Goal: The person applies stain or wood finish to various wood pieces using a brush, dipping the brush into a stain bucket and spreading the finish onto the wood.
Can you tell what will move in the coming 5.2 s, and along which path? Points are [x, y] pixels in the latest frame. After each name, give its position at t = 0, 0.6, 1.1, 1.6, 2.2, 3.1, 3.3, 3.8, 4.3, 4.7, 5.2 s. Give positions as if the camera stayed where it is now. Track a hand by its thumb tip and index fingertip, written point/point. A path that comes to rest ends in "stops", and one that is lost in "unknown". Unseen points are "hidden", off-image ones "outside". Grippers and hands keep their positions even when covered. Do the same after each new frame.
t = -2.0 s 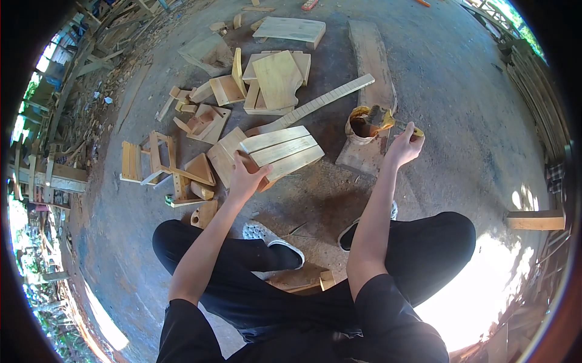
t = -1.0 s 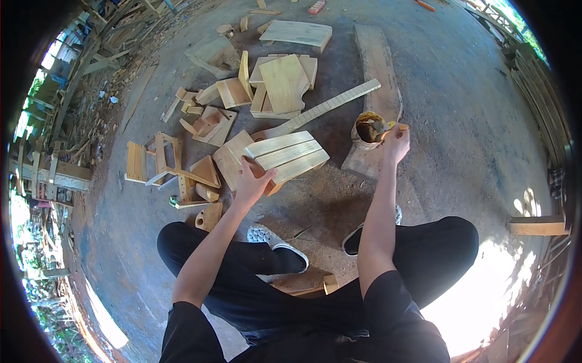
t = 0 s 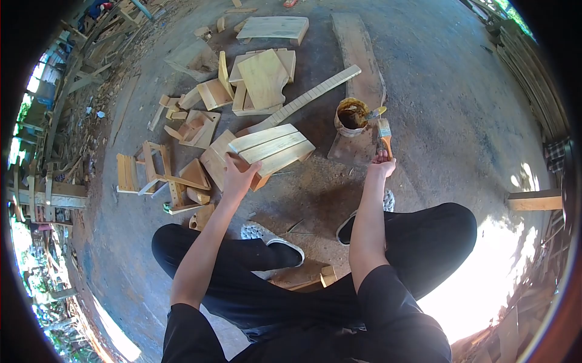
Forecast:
slatted wooden box: [271, 152] [271, 156] [270, 161] [271, 160] [268, 159] [271, 160] [273, 159] [268, 163] stops
orange-handled paintbrush: [386, 139] [335, 99] [306, 147] [271, 129] [294, 140] [279, 128] [285, 125] [302, 141] [294, 143] [268, 155] [352, 154]
left hand: [260, 164]/[226, 153] [254, 163]/[230, 144] [252, 176]/[227, 152] [241, 162]/[232, 146] [245, 164]/[235, 148] [248, 161]/[236, 145] [247, 162]/[235, 145] [237, 162]/[225, 151] [231, 163]/[224, 154] [229, 162]/[221, 154] [238, 161]/[221, 155]
right hand: [395, 158]/[388, 153] [359, 87]/[355, 97] [319, 134]/[323, 141] [285, 112]/[288, 118] [294, 132]/[300, 135] [297, 110]/[294, 119] [306, 109]/[302, 117] [314, 127]/[315, 132] [304, 128]/[307, 133] [274, 136]/[277, 141] [369, 148]/[372, 155]

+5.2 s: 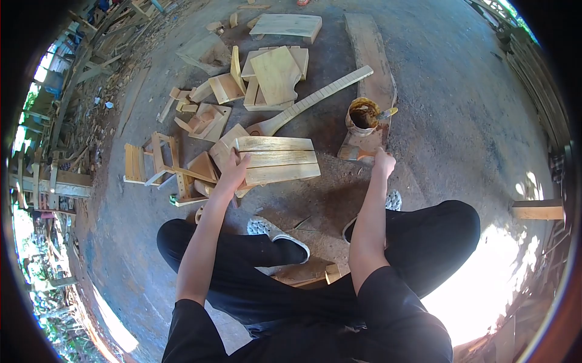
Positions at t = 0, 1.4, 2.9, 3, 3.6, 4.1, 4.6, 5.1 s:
yellow-handled paintbrush: [385, 114] [379, 115] [304, 135] [292, 131] [316, 134] [329, 137] [303, 128] [320, 141]
left hand: [249, 155]/[232, 148] [254, 154]/[232, 136] [243, 162]/[237, 144] [244, 161]/[239, 143] [233, 155]/[232, 151] [230, 152]/[231, 154] [231, 151]/[233, 152] [234, 147]/[235, 150]
right hand: [379, 148]/[381, 155] [383, 109]/[388, 112] [319, 122]/[321, 121] [310, 117]/[313, 117] [327, 123]/[331, 124] [335, 126]/[338, 126] [316, 114]/[317, 114] [319, 131]/[324, 131]

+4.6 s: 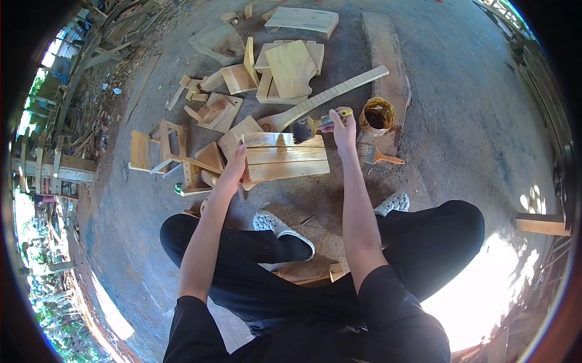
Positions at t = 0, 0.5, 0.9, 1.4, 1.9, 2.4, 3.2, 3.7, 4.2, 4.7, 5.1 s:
yellow-handled paintbrush: [318, 124] [334, 138] [293, 134] [327, 151] [327, 150] [295, 137] [341, 154] [309, 142] [315, 147] [299, 141] [342, 152]
left hand: [243, 143]/[244, 144] [247, 139]/[247, 142] [245, 137]/[248, 143] [241, 140]/[244, 140] [247, 135]/[248, 137] [248, 135]/[254, 137] [237, 141]/[242, 149] [251, 145]/[252, 146] [244, 149]/[254, 156] stops
right hand: [332, 111]/[333, 111] [333, 129]/[338, 129] [297, 117]/[302, 118] [339, 137]/[342, 137] [327, 131]/[331, 134] [307, 115]/[310, 119] [343, 138]/[344, 141] [311, 119]/[312, 132] [325, 123]/[323, 135] [313, 113]/[309, 126] [344, 133]/[344, 141]

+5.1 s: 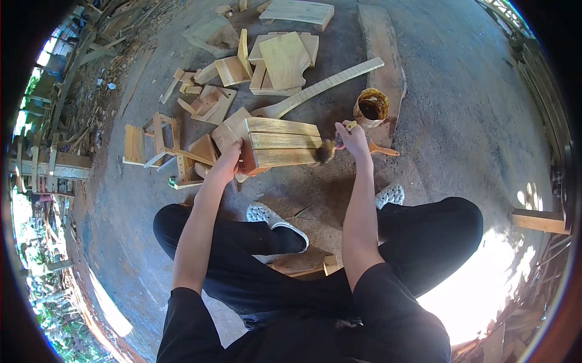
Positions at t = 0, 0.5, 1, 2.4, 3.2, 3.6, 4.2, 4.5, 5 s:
slatted wooden box: [280, 143] [279, 143] [282, 141] [286, 148] [269, 123] [260, 134] [231, 155] [236, 153] [236, 151]
yellow-handled paintbrush: [336, 142] [339, 148] [307, 123] [310, 130] [317, 101] [309, 110] [262, 108] [272, 104] [266, 113]
left hand: [239, 139]/[248, 145] [238, 139]/[247, 145] [247, 130]/[256, 141] [271, 138]/[284, 148] [254, 124]/[269, 126] [258, 142]/[256, 140] [230, 165]/[228, 158] [235, 163]/[229, 157] [247, 160]/[246, 159]
right hand: [337, 123]/[337, 132] [342, 132]/[342, 138] [307, 103]/[309, 111] [304, 106]/[310, 114] [325, 76]/[326, 93] [317, 82]/[316, 96] [267, 82]/[271, 94] [274, 80]/[279, 88] [267, 85]/[271, 98]

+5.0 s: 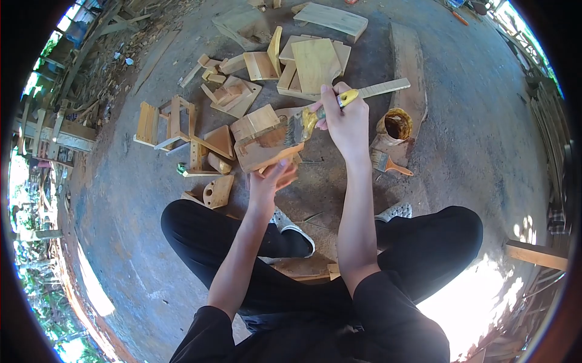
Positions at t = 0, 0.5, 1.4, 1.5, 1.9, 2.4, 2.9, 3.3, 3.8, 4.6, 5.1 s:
slatted wooden box: [268, 148] [282, 149] [301, 144] [302, 145] [304, 146] [298, 146] [299, 145] [300, 146] [304, 142] [302, 144] [291, 141]
yellow-handled paintbrush: [316, 117] [334, 117] [346, 120] [333, 122] [349, 125] [349, 122] [351, 118] [366, 117] [360, 113] [341, 120] [364, 138]
left hand: [281, 160]/[276, 159] [259, 162]/[247, 154] [273, 156]/[265, 155] [274, 157]/[266, 155] [276, 157]/[268, 155] [266, 159]/[261, 155] [267, 159]/[262, 155] [268, 158]/[262, 154] [278, 155]/[268, 154] [273, 155]/[265, 153] [265, 153]/[257, 151]
right hand: [323, 89]/[322, 103] [344, 90]/[343, 104] [360, 91]/[354, 104] [348, 88]/[343, 104] [359, 91]/[354, 106] [365, 94]/[358, 104] [368, 89]/[361, 102] [380, 90]/[379, 105] [374, 89]/[370, 101] [363, 89]/[356, 100] [367, 96]/[359, 116]

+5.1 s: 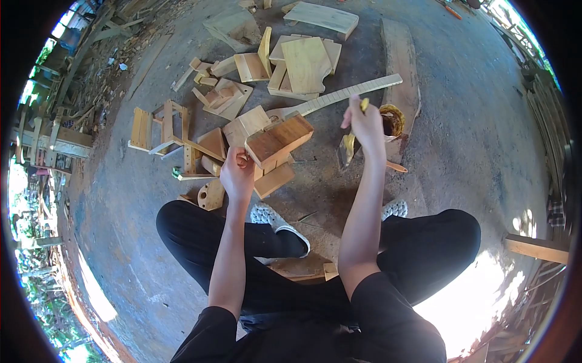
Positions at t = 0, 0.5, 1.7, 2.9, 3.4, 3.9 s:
slatted wooden box: [279, 142] [273, 151] [271, 117] [290, 147] [288, 145] [283, 148]
yellow-handled paintbrush: [352, 136] [330, 163] [320, 147] [314, 130] [347, 123] [306, 128]
left hand: [253, 155]/[246, 153] [242, 157]/[239, 149] [244, 148]/[241, 134] [283, 167]/[280, 160] [281, 167]/[277, 161] [279, 166]/[274, 160]
right hand: [353, 93]/[347, 114] [300, 120]/[308, 147] [303, 134]/[303, 126] [364, 77]/[345, 117] [383, 85]/[368, 112] [352, 91]/[331, 123]

